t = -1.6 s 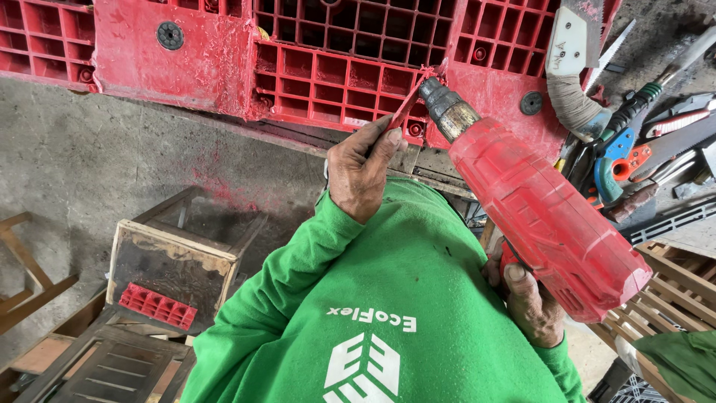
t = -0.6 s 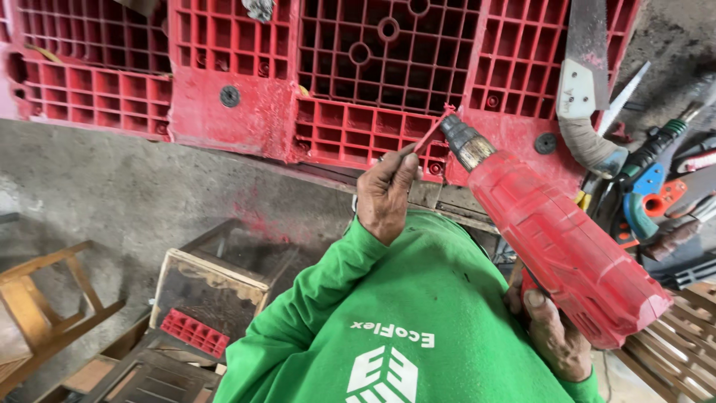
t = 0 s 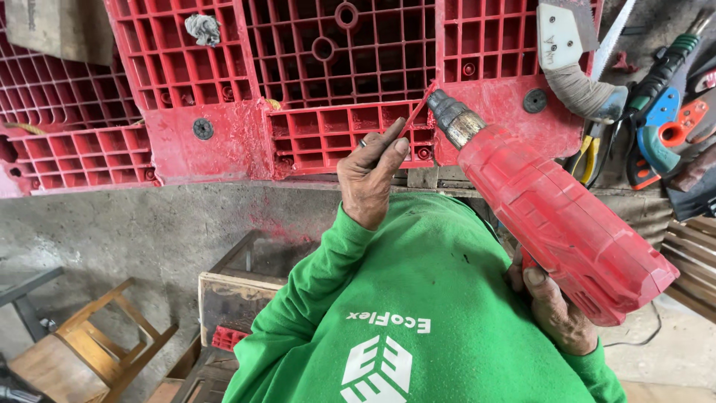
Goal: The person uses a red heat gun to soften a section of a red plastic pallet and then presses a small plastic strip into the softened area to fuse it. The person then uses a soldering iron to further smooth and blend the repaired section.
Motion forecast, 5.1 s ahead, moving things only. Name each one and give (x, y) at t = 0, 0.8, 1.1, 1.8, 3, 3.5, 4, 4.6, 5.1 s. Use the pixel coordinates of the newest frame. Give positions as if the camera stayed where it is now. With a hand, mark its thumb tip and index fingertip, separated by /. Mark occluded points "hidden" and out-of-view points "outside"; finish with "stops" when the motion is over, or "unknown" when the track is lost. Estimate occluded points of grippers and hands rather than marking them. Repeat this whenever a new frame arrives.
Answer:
red heat gun: (555, 215) (561, 193) (566, 190) (569, 200) (570, 209) stops
right hand: (529, 270)/(523, 256) (546, 254)/(533, 242) (555, 249)/(537, 232) (554, 261)/(540, 237) (551, 268)/(545, 238) (551, 268)/(539, 238) (545, 265)/(538, 251) (546, 268)/(541, 240) (547, 268)/(538, 240)

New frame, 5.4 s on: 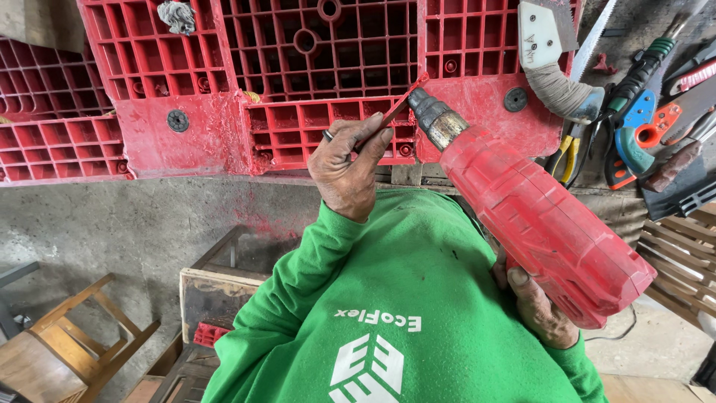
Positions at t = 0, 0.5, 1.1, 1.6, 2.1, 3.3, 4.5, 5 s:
red heat gun: (536, 216) (534, 218) (519, 204) (514, 203) (521, 202) (543, 195) (546, 210) (555, 212)
thin red plastic strip: (396, 110) (399, 103) (407, 77) (414, 69) (413, 72) (409, 74) (396, 113) (395, 117)
left hand: (390, 135)/(379, 117) (390, 131)/(382, 111) (391, 107)/(385, 83) (395, 93)/(391, 72) (392, 99)/(387, 77) (371, 81)/(387, 94) (380, 125)/(377, 147) (377, 122)/(378, 148)
right hand: (513, 269)/(511, 251) (509, 272)/(506, 246) (493, 250)/(496, 232) (486, 245)/(485, 232) (490, 251)/(493, 232) (522, 254)/(517, 222) (529, 273)/(522, 230) (542, 276)/(533, 228)

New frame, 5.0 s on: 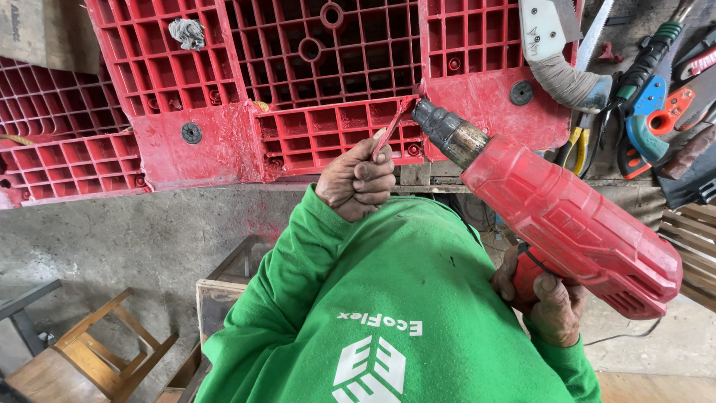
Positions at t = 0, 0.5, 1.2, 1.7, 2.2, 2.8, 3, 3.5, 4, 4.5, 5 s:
red heat gun: (557, 214) (563, 212) (564, 211) (565, 209) (550, 219) (530, 212) (523, 199) (511, 188) (512, 184) (517, 185) (524, 181)
thin red plastic strip: (390, 127) (394, 126) (380, 120) (387, 127) (401, 126) (399, 100) (400, 87) (405, 67) stops
left hand: (373, 133)/(375, 159) (370, 128)/(375, 156) (344, 115)/(355, 130) (351, 137)/(363, 151) (382, 155)/(396, 145) (380, 133)/(387, 126) (382, 122)/(389, 110) (382, 97)/(390, 89) (388, 94)/(395, 85) (389, 96)/(394, 85) (387, 92)/(390, 79)
right hand: (547, 281)/(536, 231) (551, 280)/(535, 231) (554, 278)/(539, 230) (552, 278)/(545, 222) (534, 284)/(527, 235) (512, 272)/(508, 231) (505, 254)/(500, 218) (490, 236)/(486, 207) (494, 232)/(486, 202) (498, 232)/(487, 202) (502, 228)/(495, 199)

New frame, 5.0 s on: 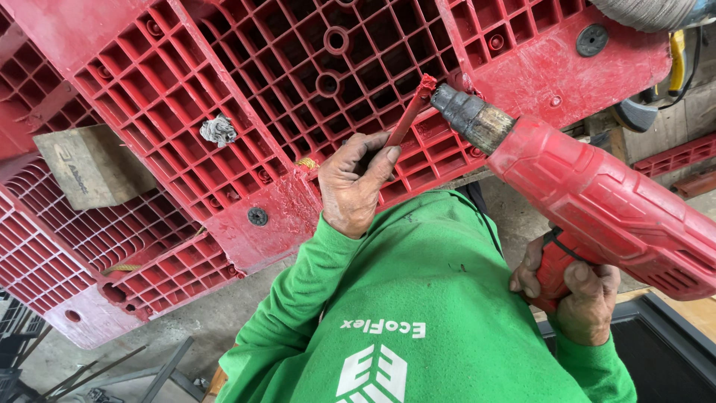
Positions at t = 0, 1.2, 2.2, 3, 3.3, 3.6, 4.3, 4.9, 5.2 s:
red heat gun: (593, 196) (587, 194) (579, 197) (575, 201) (582, 198) (582, 197) (585, 198) (577, 200) (575, 200)
left hand: (394, 153)/(392, 135) (394, 149)/(386, 134) (394, 147)/(384, 129) (389, 151)/(381, 134) stops
right hand: (580, 270)/(560, 217) (577, 268)/(557, 215) (570, 271)/(551, 218) (567, 273)/(550, 220) (572, 271)/(553, 219) (570, 270)/(552, 217) (573, 271)/(554, 219) (568, 274)/(550, 224) (567, 275)/(548, 224)

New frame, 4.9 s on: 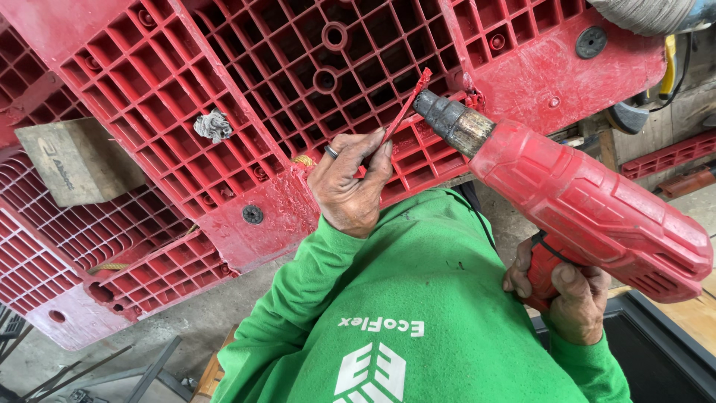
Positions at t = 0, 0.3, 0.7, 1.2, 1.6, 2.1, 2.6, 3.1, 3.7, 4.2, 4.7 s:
red heat gun: (577, 198) (575, 198) (581, 195) (585, 194) (591, 194) (594, 205) (633, 206) (643, 197) (657, 148) (636, 145) (626, 153)
thin red plastic strip: (404, 110) (402, 110) (403, 113) (402, 117) (403, 118) (410, 106) (418, 115) (407, 109) (392, 119) (383, 145) (376, 163)
left hand: (387, 147)/(381, 131) (386, 147)/(379, 132) (386, 151)/(379, 135) (386, 154)/(379, 136) (386, 155)/(381, 137) (392, 142)/(386, 126) (401, 146)/(396, 132) (394, 147)/(393, 129) (377, 162)/(378, 139) (382, 179)/(368, 161) (384, 184)/(365, 177)
right hand: (568, 271)/(549, 222) (567, 272)/(547, 222) (572, 271)/(552, 218) (574, 268)/(555, 214) (577, 268)/(558, 214) (579, 277)/(564, 232) (630, 285)/(611, 254) (626, 274)/(600, 238) (653, 240)/(613, 214) (649, 231)/(603, 176) (639, 239)/(590, 183)

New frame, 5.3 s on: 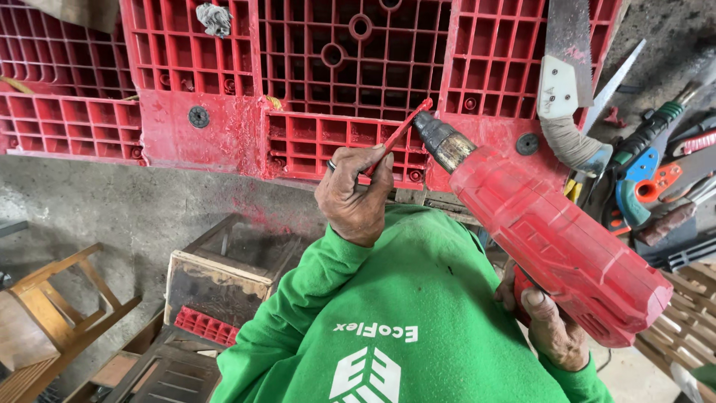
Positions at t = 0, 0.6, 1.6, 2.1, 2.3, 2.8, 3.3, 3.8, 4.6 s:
red heat gun: (550, 235) (540, 245) (549, 253) (552, 252) (548, 256) (551, 261) (555, 259) (556, 256) (561, 248)
right hand: (533, 293)/(514, 265) (520, 305)/(511, 268) (524, 312)/(512, 274) (528, 310)/(514, 275) (526, 315)/(514, 277) (531, 319)/(517, 283) (535, 319)/(521, 277) (538, 318)/(523, 277) (541, 307)/(529, 272)

